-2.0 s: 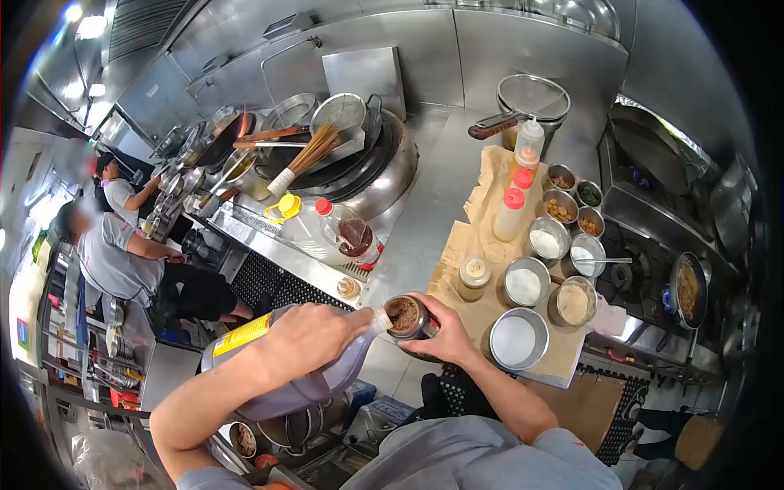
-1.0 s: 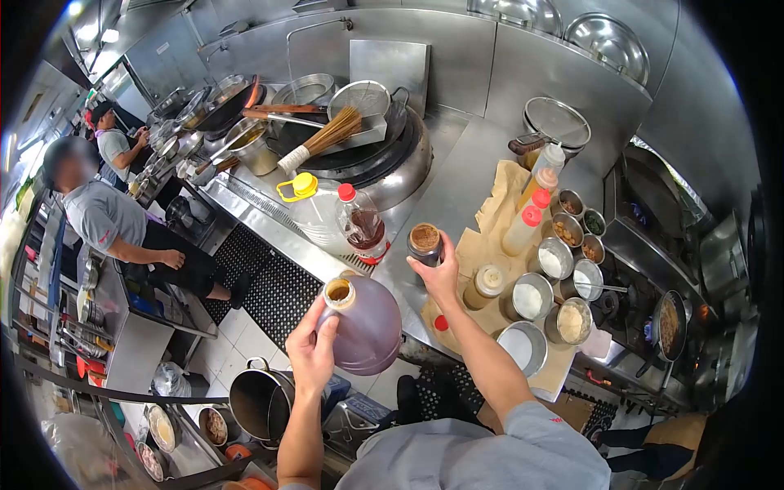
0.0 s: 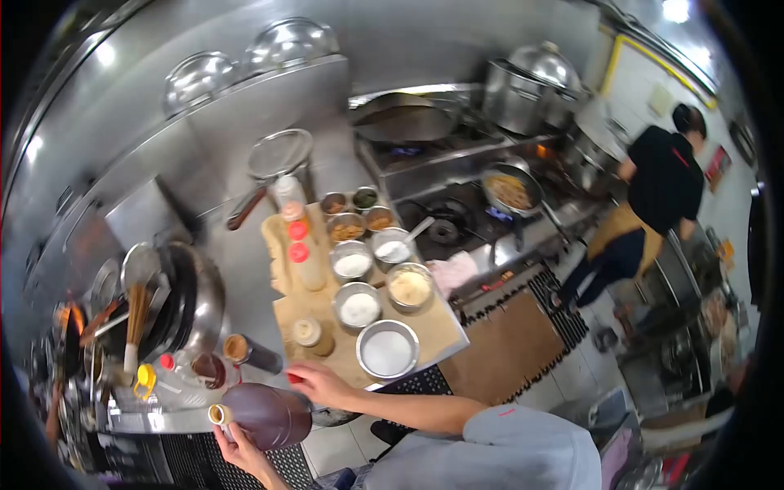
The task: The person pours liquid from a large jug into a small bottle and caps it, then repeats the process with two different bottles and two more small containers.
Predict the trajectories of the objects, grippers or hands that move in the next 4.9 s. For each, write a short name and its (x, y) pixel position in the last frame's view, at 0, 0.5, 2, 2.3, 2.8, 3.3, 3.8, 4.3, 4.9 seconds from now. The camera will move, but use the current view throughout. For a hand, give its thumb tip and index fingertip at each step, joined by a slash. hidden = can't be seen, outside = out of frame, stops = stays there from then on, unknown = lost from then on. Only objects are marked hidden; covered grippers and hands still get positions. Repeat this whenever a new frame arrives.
large plastic jug of dark sauce: (266, 415) (259, 398) (269, 396) (270, 397) (280, 399) (276, 400) (273, 417) (115, 284) (226, 287)
wide red jug cap: (295, 377) hidden (226, 396) (227, 396) (233, 397) (239, 407) (222, 424) (52, 249) (195, 253)
left hand: (229, 424)/(211, 418) (227, 400)/(227, 394) (250, 399)/(231, 385) (249, 398)/(230, 384) (260, 405)/(242, 406) (258, 404)/(258, 412) (256, 418)/(252, 419) (73, 265)/(85, 277) (193, 273)/(184, 275)
right hand: (294, 388)/(288, 374) (234, 410)/(236, 402) (239, 423)/(218, 402) (236, 416)/(222, 398) (252, 417)/(232, 410) (247, 414)/(233, 404) (247, 441)/(219, 417) (371, 353)/(361, 346) (274, 395)/(260, 345)

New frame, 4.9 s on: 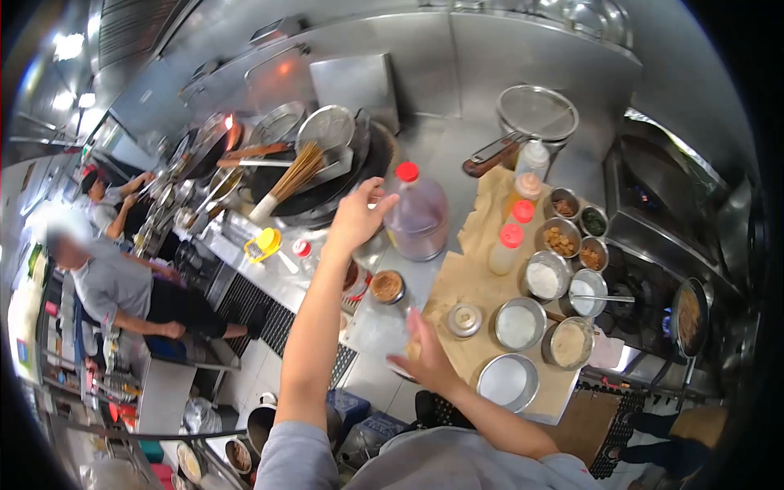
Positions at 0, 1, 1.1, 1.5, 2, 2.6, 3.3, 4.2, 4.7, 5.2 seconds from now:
wide-mouth squeeze bottle of dark sauce: (391, 295) (387, 301) (388, 307) (386, 309) (385, 311) (385, 311) (377, 307) (359, 357) (357, 371) (373, 365)
brown-stained nozzle lid: (344, 323) (379, 293) (382, 299) (383, 301) hidden hidden (377, 302) (351, 362) (348, 377) (363, 370)
left hand: (394, 195)/(380, 186) (384, 314)/(381, 280) (383, 320)/(383, 285) (386, 319)/(374, 286) (388, 303)/(370, 285) (379, 304)/(381, 278) (395, 318)/(362, 283) (381, 367)/(344, 328) (379, 389)/(343, 340) (393, 389)/(378, 329)
right hand: (388, 361)/(414, 308) (371, 317)/(394, 282) (369, 320)/(392, 285) (367, 320)/(392, 286) (368, 323)/(389, 287) (367, 319)/(392, 284) (370, 316)/(393, 287) (350, 381)/(359, 336) (349, 398)/(355, 351) (366, 397)/(358, 348)

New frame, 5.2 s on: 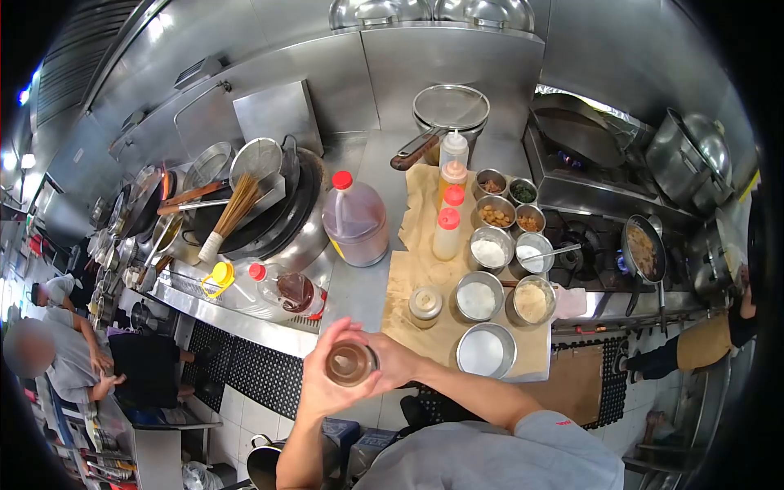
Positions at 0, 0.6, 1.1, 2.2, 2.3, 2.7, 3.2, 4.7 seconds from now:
wide-mouth squeeze bottle of dark sauce: (353, 363) (342, 276) (352, 275) stops
brown-stained nozzle lid: (347, 363) (333, 263) (345, 262) stops
small translucent squeeze bottle: (446, 239) (447, 238) (445, 234) (346, 350) (341, 337) (348, 348) (357, 339) (381, 346)
pinkish-red squeeze bottle cap: (448, 218) (450, 220) (465, 211) (345, 346) (341, 347) (344, 344) (354, 331) (381, 341)
left hand: (380, 374)/(350, 318) (352, 260)/(319, 243) (357, 284)/(327, 257) (362, 346)/(332, 343) (358, 366)/(321, 349) (354, 359)/(356, 326) (364, 338)/(345, 325) (388, 347)/(376, 327)
right hand: (356, 393)/(335, 348) (439, 240)/(456, 216) (441, 246)/(454, 211) (339, 351)/(346, 331) (336, 362)/(340, 337) (335, 358)/(339, 330) (352, 349)/(356, 326) (363, 353)/(376, 325)

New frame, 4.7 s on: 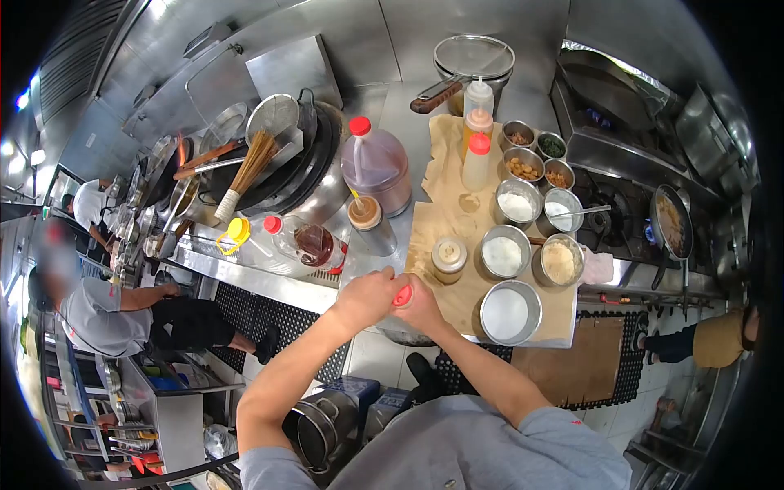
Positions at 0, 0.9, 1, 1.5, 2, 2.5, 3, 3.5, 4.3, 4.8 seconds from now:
small translucent squeeze bottle: (402, 301) (398, 298) (395, 297) (381, 300) (373, 304) (372, 304) (373, 304) (374, 296) stops
pinkish-red squeeze bottle cap: (401, 295) (373, 276) stops
left hand: (408, 302)/(396, 280) (375, 285)/(354, 266) (365, 290)/(349, 274) (388, 311)/(386, 283) (381, 317)/(383, 293) (386, 322)/(387, 303) (325, 286)/(320, 281) (269, 241)/(257, 232) (277, 229)/(272, 218) (281, 217)/(268, 219)
right hand: (382, 308)/(397, 279) (397, 309)/(411, 277) (400, 309)/(411, 276) (399, 313)/(407, 278) (400, 312)/(407, 278) (401, 311)/(407, 278) (399, 311)/(407, 279) (416, 332)/(431, 302) (281, 247)/(284, 213) (281, 248)/(285, 215)

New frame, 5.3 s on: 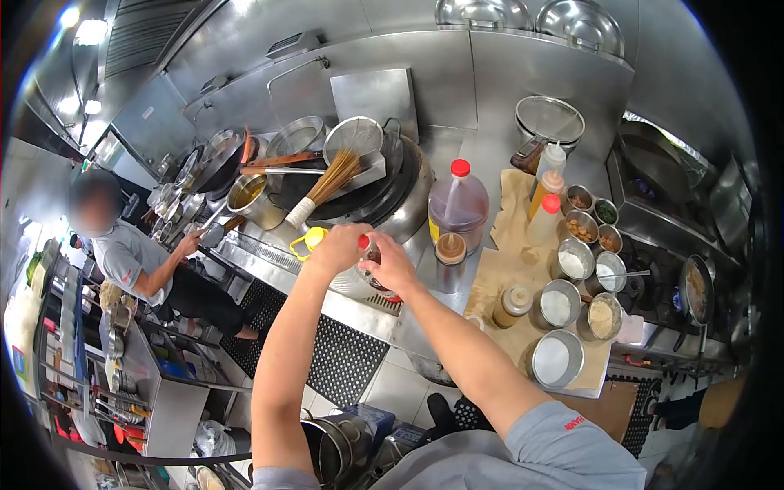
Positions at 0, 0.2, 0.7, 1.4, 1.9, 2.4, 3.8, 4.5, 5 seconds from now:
small translucent squeeze bottle: (474, 322) (474, 322) (474, 322) (470, 331) (489, 336) (497, 330) (485, 344) (486, 347) (485, 351)
clear red-labelled bottle of amber liquid: (377, 268) (376, 268) (384, 270) (386, 266) (379, 260) (386, 337) (390, 376) (389, 380) (385, 382)
small red bottle cap: (364, 241) (363, 240) (413, 323) (430, 336) stops
left hand: (371, 243)/(361, 234) (364, 249)/(362, 236) (418, 329)/(411, 318) (366, 269)/(362, 262) (350, 252)/(352, 250) (364, 322)/(363, 315) (411, 369)/(405, 361) (413, 372)/(406, 359) (413, 380)/(410, 364)
right hand: (360, 265)/(373, 234) (360, 265)/(373, 232) (492, 327)/(505, 291) (455, 343)/(477, 311) (470, 349)/(488, 314) (479, 355)/(493, 312) (475, 367)/(481, 324) stops

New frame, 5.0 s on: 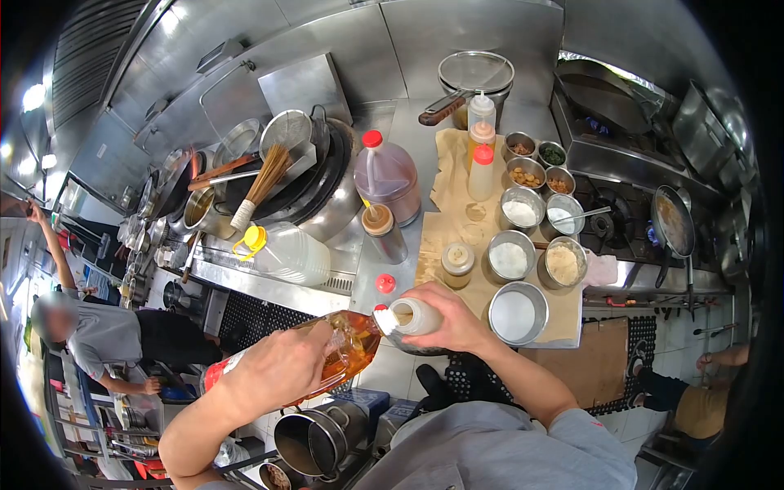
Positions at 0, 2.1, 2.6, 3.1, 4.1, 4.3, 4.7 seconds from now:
right hand: (408, 340)/(404, 296) (405, 354)/(399, 312) unknown

